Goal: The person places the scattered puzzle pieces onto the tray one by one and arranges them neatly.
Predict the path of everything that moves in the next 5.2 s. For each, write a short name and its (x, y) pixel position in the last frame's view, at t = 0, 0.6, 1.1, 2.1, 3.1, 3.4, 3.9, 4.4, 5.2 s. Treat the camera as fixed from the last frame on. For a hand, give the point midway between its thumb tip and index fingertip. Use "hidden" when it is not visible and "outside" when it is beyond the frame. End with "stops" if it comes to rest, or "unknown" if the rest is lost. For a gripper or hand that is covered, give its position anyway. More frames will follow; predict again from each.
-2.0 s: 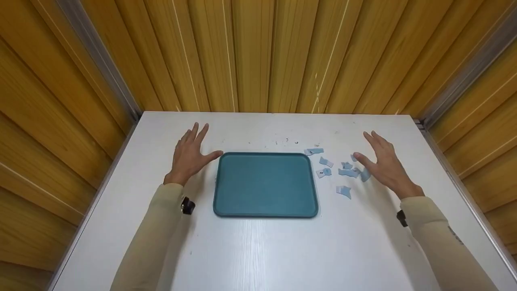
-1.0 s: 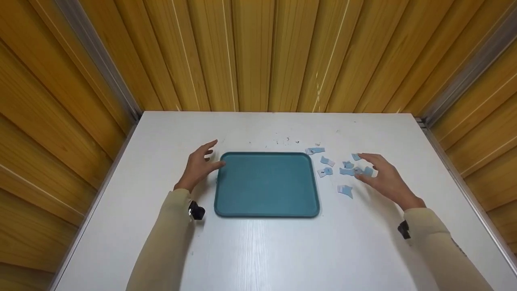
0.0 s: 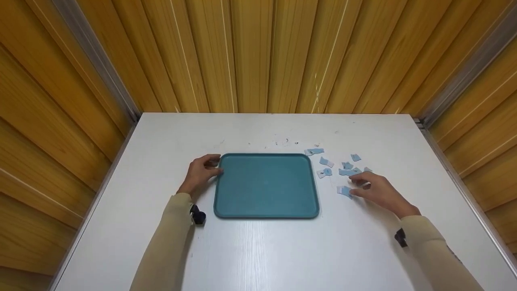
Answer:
squarish blue and white puzzle piece: (344, 191) (344, 191) (345, 191) (333, 180) (287, 175) (276, 176) (260, 182) (248, 189) (236, 199)
right hand: (355, 188) (353, 191) (352, 194) (341, 185) (294, 180) (283, 181) (267, 187) (255, 194) (243, 202)

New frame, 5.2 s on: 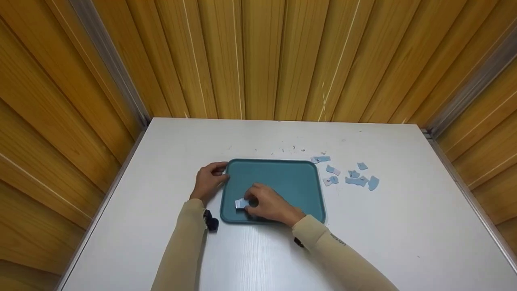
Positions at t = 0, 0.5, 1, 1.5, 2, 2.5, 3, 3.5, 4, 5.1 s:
right hand: (249, 207) (245, 209) (244, 210) (242, 211) (251, 203) (271, 193) (294, 185) (315, 180) (328, 179) (338, 183)

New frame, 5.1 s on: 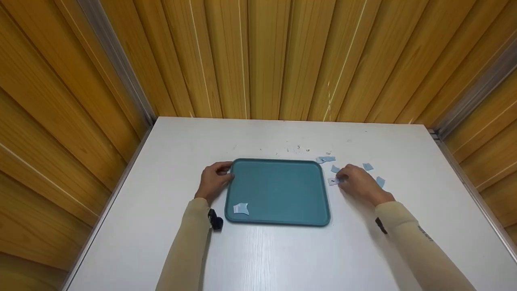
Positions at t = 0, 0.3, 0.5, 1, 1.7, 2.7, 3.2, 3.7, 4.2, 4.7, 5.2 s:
blue puzzle piece with dark mark: (334, 181) (335, 180) (335, 181) (336, 180) (336, 175) (312, 175) (296, 182) (280, 191) (268, 200) (264, 206) (263, 208)
right hand: (343, 183) (343, 184) (344, 184) (344, 184) (344, 179) (318, 181) (303, 187) (287, 196) (274, 205) (271, 209) (269, 211)

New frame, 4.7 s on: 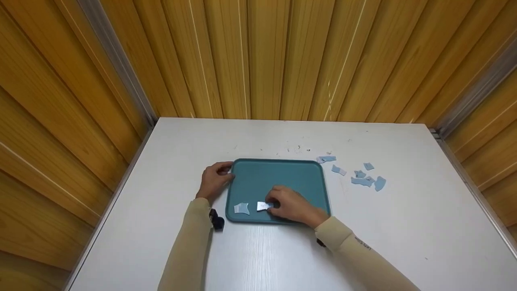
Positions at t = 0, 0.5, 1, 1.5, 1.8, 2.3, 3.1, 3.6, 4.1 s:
right hand: (271, 209) (270, 211) (269, 210) (279, 202) (290, 194) (307, 190) (343, 186) (358, 187) (370, 185)

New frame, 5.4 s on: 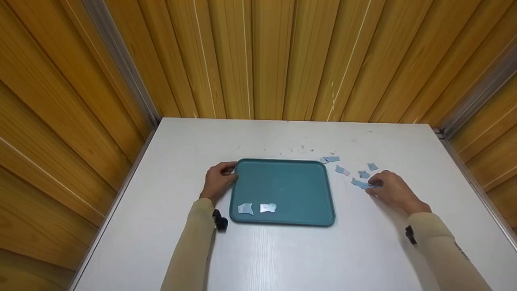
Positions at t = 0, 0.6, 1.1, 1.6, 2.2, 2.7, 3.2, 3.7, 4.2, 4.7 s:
long jagged blue puzzle piece: (364, 185) (363, 188) (361, 187) (350, 185) (332, 189) (312, 197) (301, 202) (295, 206) (294, 208) (293, 210)
right hand: (372, 191) (371, 193) (369, 192) (360, 190) (341, 194) (323, 202) (311, 207) (305, 210) (302, 212) (302, 214)

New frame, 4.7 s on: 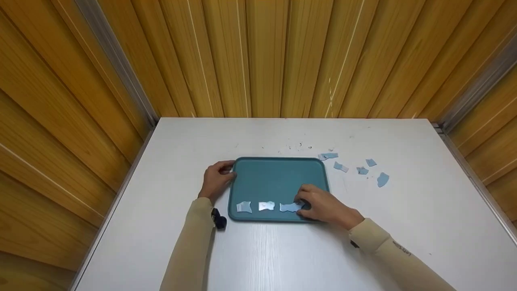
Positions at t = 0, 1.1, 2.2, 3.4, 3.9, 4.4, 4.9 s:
blue puzzle piece with pinkish end: (341, 167) (341, 167) (341, 167) (340, 167) (341, 172) (339, 174) (330, 184)
right hand: (300, 211) (317, 196) (345, 177) (348, 172) (350, 176) (347, 178) (337, 189)

